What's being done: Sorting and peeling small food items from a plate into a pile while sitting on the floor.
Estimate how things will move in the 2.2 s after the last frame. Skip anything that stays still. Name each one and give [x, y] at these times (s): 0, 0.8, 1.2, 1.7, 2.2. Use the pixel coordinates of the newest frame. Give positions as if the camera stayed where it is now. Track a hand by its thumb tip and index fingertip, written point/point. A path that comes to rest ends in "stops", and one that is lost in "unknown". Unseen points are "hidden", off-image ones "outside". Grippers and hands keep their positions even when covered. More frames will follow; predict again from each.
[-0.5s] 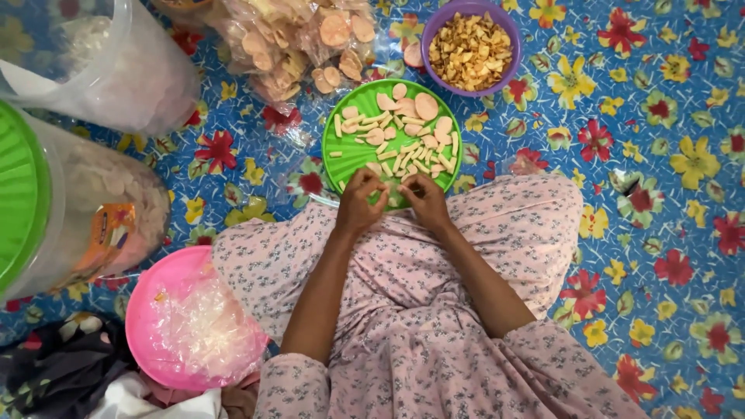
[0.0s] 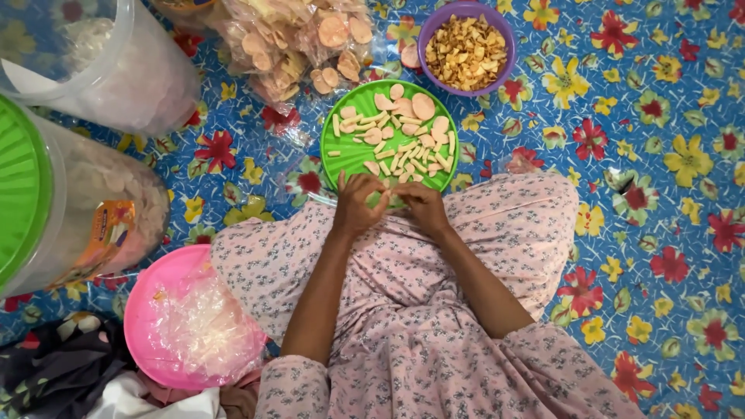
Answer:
small clear plastic bag: [391, 191] [397, 185] [383, 174] stops
pink round cracker: [440, 137] [440, 137] [440, 137] [434, 141] [431, 166]
left hand: [385, 194]/[382, 194] [394, 204]/[392, 184] [381, 186]/[375, 172] stops
right hand: [396, 196]/[392, 194] [401, 201]/[395, 196] [414, 165]/[412, 158] [436, 153]/[435, 140] [423, 167]/[423, 157]

